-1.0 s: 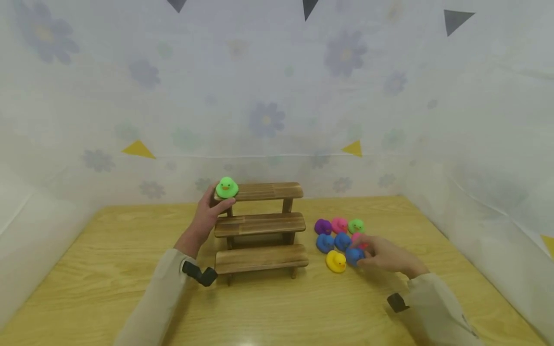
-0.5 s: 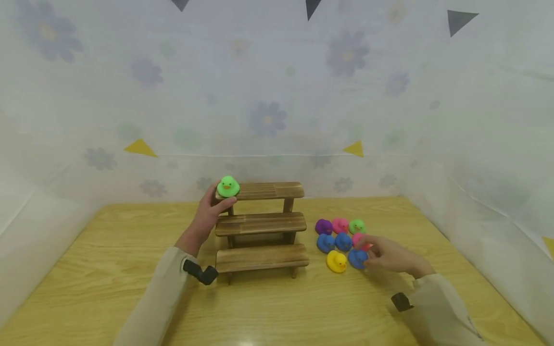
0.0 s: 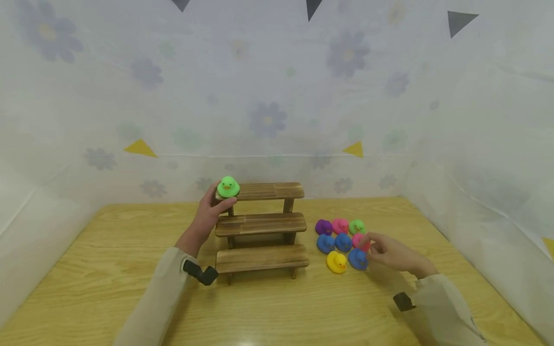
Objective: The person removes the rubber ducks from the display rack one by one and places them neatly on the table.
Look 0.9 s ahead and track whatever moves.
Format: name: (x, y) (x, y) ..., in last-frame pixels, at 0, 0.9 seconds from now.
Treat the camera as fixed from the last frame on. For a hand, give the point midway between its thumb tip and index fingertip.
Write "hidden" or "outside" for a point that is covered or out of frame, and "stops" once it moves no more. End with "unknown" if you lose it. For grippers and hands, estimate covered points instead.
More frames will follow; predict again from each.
right hand: (365, 253) (347, 243)

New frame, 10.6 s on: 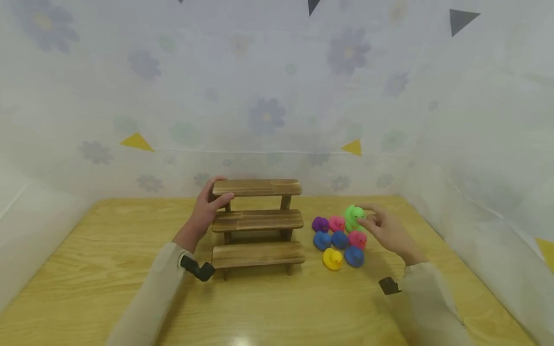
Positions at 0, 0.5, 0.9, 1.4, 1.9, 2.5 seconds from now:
green rubber duck: (355, 215) (371, 234) (375, 248) (373, 253) stops
right hand: (357, 215) (374, 236) (378, 248) (377, 253) (379, 254) (379, 244)

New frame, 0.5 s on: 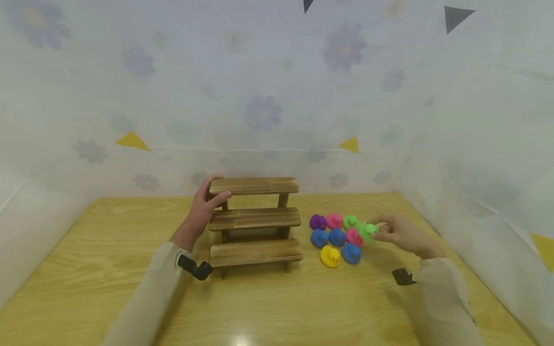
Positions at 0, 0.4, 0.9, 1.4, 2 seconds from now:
green rubber duck: (368, 232) (372, 246) (371, 250) stops
right hand: (371, 233) (376, 245) (374, 250) (376, 251) (376, 241)

